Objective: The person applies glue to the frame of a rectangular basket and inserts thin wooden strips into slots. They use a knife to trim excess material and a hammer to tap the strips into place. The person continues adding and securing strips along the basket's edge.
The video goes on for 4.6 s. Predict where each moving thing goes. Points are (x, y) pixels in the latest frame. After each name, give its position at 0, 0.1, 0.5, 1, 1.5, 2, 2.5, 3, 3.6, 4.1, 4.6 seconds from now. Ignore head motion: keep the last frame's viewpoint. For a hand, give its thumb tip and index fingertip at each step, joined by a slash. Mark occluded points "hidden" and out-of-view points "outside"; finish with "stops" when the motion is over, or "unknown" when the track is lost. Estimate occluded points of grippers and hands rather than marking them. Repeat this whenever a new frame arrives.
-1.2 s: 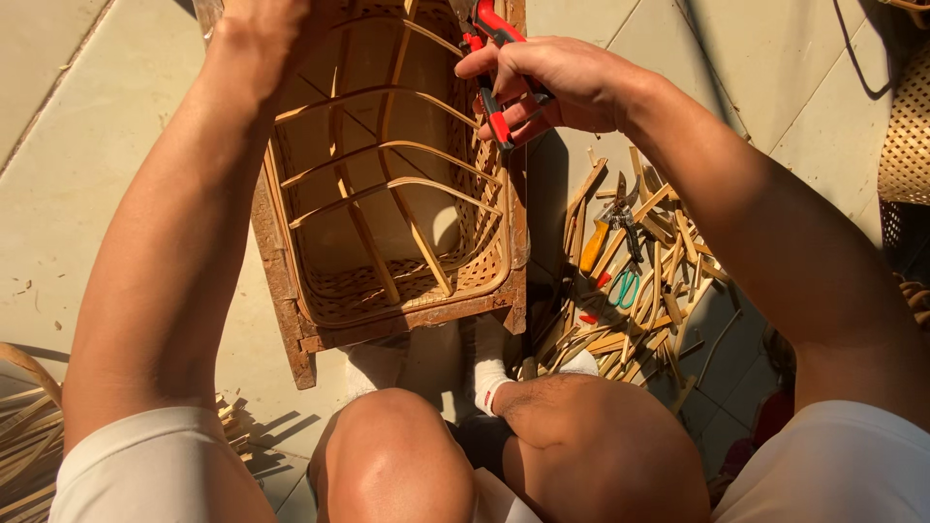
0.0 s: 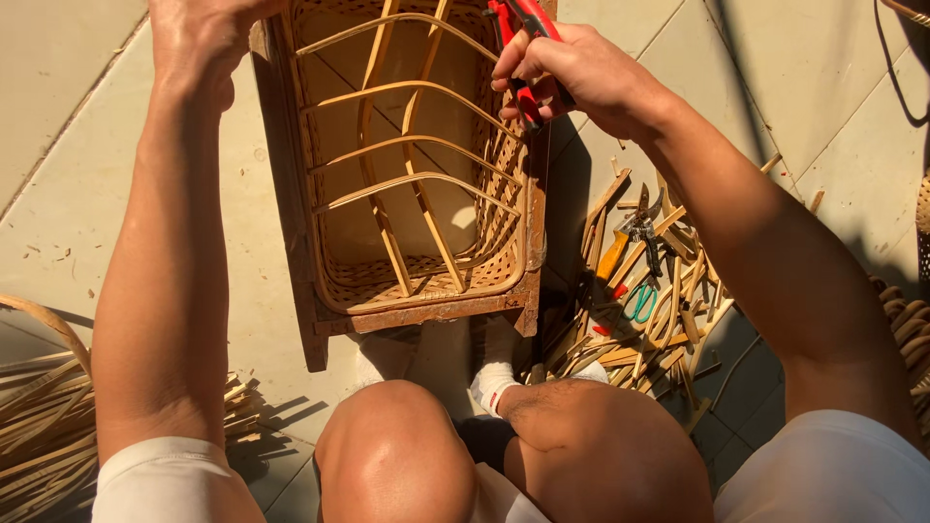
rectangular woven basket in wooden frame: hidden (404, 153) (402, 153) (394, 141) (413, 159) (416, 189) (434, 169) (417, 160) (431, 157) (402, 140) (380, 160)
red-handled pliers: (520, 32) (505, 34) (521, 16) (582, 39) (587, 105) (592, 276) (572, 290) (562, 234) (543, 214) stops
white glue bottle with red cap: hidden hidden hidden hidden (706, 176) (706, 176) (706, 176) (706, 176) (706, 176) (697, 162) (676, 133)
right hand: (522, 63)/(502, 75) (511, 60)/(490, 70) (515, 69)/(487, 61) (568, 49)/(566, 78) (597, 111)/(585, 145) (587, 312)/(582, 309) (574, 328)/(589, 317) (574, 269)/(573, 255) (582, 240)/(587, 232) (670, 158)/(688, 156) (641, 123)/(661, 108)

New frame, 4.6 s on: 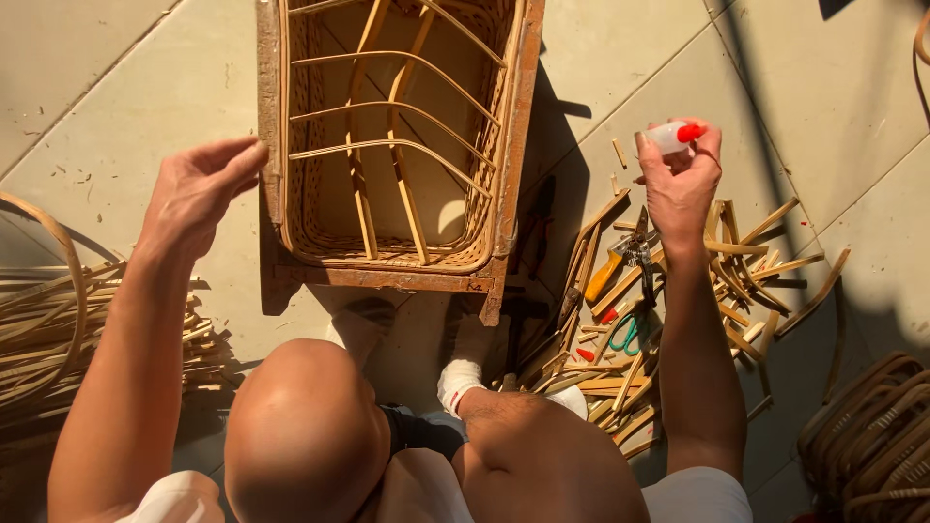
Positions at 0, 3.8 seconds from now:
left hand: (263, 149)/(257, 137) outside/(306, 10)

